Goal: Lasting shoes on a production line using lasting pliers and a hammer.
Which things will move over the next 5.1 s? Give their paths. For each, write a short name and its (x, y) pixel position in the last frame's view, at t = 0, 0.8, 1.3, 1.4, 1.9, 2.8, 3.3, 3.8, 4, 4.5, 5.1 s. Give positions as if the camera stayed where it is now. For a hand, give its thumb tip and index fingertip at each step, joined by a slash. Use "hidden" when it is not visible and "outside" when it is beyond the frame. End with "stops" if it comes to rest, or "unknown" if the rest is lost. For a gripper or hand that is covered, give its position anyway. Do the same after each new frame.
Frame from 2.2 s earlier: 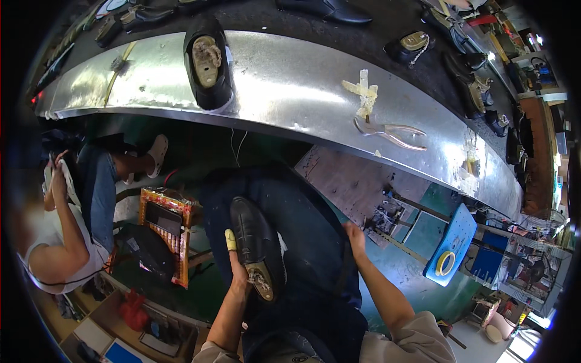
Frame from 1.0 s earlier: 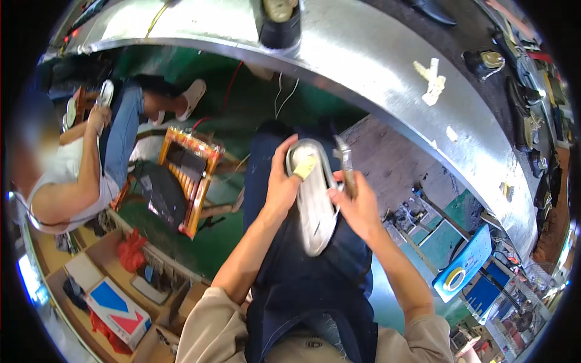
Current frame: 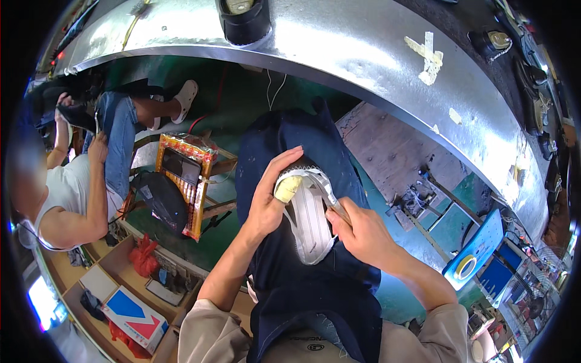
black leather shoe on a last: (309, 213) (314, 210) (317, 206) (319, 206) (304, 206) (310, 205) (311, 205) (309, 205) (315, 204) (321, 199) (265, 217)
metal lasting pliers: (332, 200) (329, 167) (334, 208) (332, 196) (325, 217) (329, 231) (331, 239) (342, 247) (334, 246) (327, 221) (358, 179)
left hand: (298, 185)/(299, 157) (281, 168)/(290, 150) (290, 196)/(289, 171) (292, 198)/(290, 172) (298, 202)/(276, 169) (304, 207)/(278, 161) (307, 208)/(279, 164) (308, 211)/(275, 164) (314, 215)/(281, 171) (321, 234)/(290, 203) (253, 195)/(241, 160)
right hand: (330, 216)/(336, 212) (330, 185)/(339, 184) (352, 219)/(352, 213) (348, 217)/(349, 209) (319, 225)/(325, 227) (332, 245)/(343, 240) (330, 251)/(342, 255) (339, 252)/(351, 257) (333, 254)/(349, 253) (329, 231)/(338, 221) (343, 185)/(338, 188)

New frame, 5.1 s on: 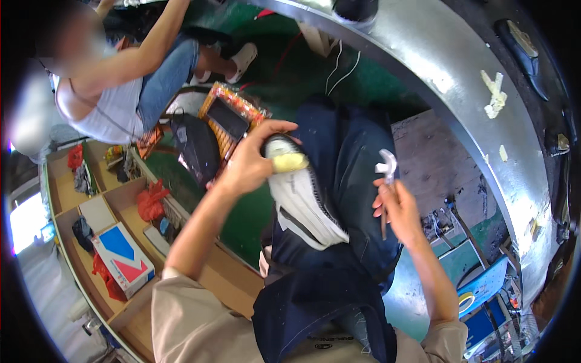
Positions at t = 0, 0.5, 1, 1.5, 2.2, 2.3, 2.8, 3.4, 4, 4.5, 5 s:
black leather shoe on a last: (302, 192) (353, 183) (354, 187) (333, 179) (339, 187) (341, 185) (341, 186) (340, 188) (344, 190) (338, 188) (340, 190)
metal lasting pliers: (387, 186) (370, 203) (362, 202) (340, 205) (347, 237) (340, 248) (360, 204) (367, 199) (357, 159) (475, 135) (490, 128)
left hand: (298, 166)/(294, 130) (329, 159)/(343, 151) (331, 179)/(338, 157) (320, 192)/(317, 167) (332, 205)/(313, 161) (335, 212)/(310, 164) (321, 176)/(321, 152) (332, 177)/(331, 161) (356, 198)/(340, 156) (308, 163)/(340, 171) (313, 173)/(354, 174)
right hand: (383, 184)/(375, 186) (361, 212)/(356, 210) (369, 216)/(377, 214) (335, 215)/(343, 211) (344, 251)/(359, 244) (346, 259)/(361, 250) (357, 202)/(355, 210) (363, 199)/(360, 208) (360, 174)/(372, 169) (462, 150)/(471, 140) (321, 232)/(332, 198)

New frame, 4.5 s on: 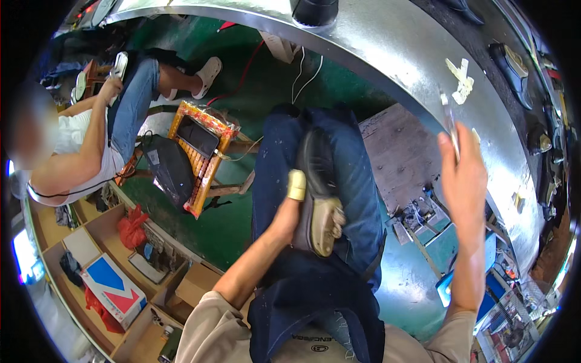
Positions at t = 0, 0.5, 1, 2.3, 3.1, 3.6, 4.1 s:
black leather shoe on a last: (318, 192) (319, 195) (353, 154) hidden hidden hidden hidden
black leather shoe on a last: (316, 11) (316, 11) (316, 11) (285, 188) (326, 184) stops
metal lasting pliers: (450, 125) (464, 116) (464, 116) (443, 132) (360, 173) (397, 144) (356, 182)
left hand: (284, 171)/(317, 175) (291, 181)/(331, 177) (323, 171)/(333, 147) (273, 123)/(287, 128) (320, 154)/(325, 129) (321, 154)/(319, 131) (315, 145)/(309, 130)
right hand: (438, 141)/(446, 130) (306, 240)/(313, 205) (356, 241)/(369, 178) (427, 139)/(420, 139) (351, 182)/(336, 181) (379, 159)/(358, 161) (358, 177)/(331, 179)

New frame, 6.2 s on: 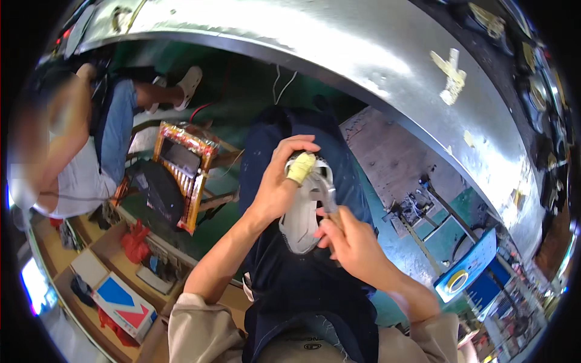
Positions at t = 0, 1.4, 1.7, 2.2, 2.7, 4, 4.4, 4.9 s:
black leather shoe on a last: (305, 204) (314, 193) (312, 193) (321, 193) (315, 190) (308, 188) (303, 207) (318, 196)
metal lasting pliers: (329, 201) (312, 221) (311, 229) (331, 234) (317, 208) (332, 164) (336, 226) (385, 192)
left hand: (303, 163)/(313, 149) (281, 207)/(287, 188) (288, 196)/(311, 197) (305, 220)/(293, 191) (303, 221)/(283, 187) (311, 193)/(273, 144) (295, 234)/(281, 205) (281, 182)/(302, 171)
right hand: (324, 219)/(326, 215) (326, 231)/(334, 226) (313, 241)/(325, 235) (336, 245)/(351, 245) (322, 222)/(335, 215) (321, 183)/(333, 167) (321, 261)/(326, 220) (374, 197)/(368, 188)

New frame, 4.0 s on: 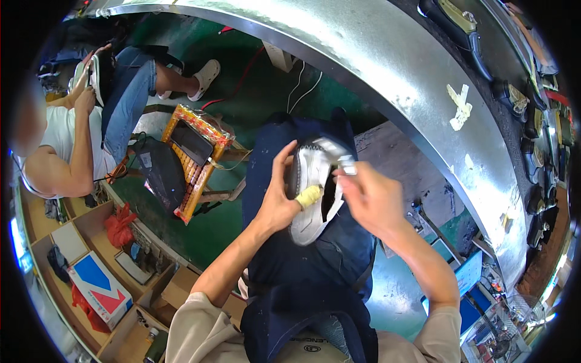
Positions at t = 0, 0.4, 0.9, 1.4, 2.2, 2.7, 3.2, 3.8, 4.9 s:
black leather shoe on a last: (318, 191) (318, 205) (320, 202) (334, 202) (326, 195) (325, 198) (328, 198) (327, 201) (322, 201)
metal lasting pliers: (347, 170) (347, 226) (387, 204) (347, 211) (330, 208) (325, 224) (325, 238) (347, 226) (353, 198)
left hand: (320, 195)/(289, 144) (299, 234)/(290, 203) (293, 181)/(311, 175) (305, 185)/(310, 166) (304, 191)/(302, 168) (311, 194)/(296, 170) (314, 212)/(291, 172) (323, 239)/(287, 176) (317, 186)/(302, 170)
right hand: (335, 186)/(347, 172) (328, 259)/(338, 220) (378, 207)/(372, 199) (338, 223)/(334, 219) (323, 219)/(338, 218) (332, 242)/(344, 230) (332, 252)/(345, 245) (345, 249)/(357, 238) (347, 211)/(350, 217)

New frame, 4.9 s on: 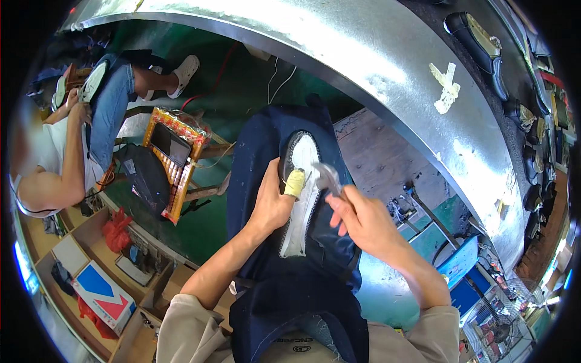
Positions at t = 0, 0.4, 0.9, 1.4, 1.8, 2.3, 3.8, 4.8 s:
black leather shoe on a last: (300, 193) (301, 195) (292, 191) (302, 201) (325, 47) outside stops
metal lasting pliers: (334, 189) (312, 174) (430, 168) (458, 136) stops
black shoe with orange laces: hidden hidden hidden hidden hidden hidden outside (292, 207)
left hand: (300, 177)/(285, 161) (312, 183)/(292, 154) (265, 171)/(295, 172) (283, 169)/(308, 170) (278, 74)/(262, 50) outside (273, 8)/outside (262, 155)/(304, 152)
right hand: (329, 201)/(334, 207) (317, 180)/(331, 176) (421, 178)/(418, 171) (294, 245)/(288, 215) (304, 155)/(319, 104) outside unknown

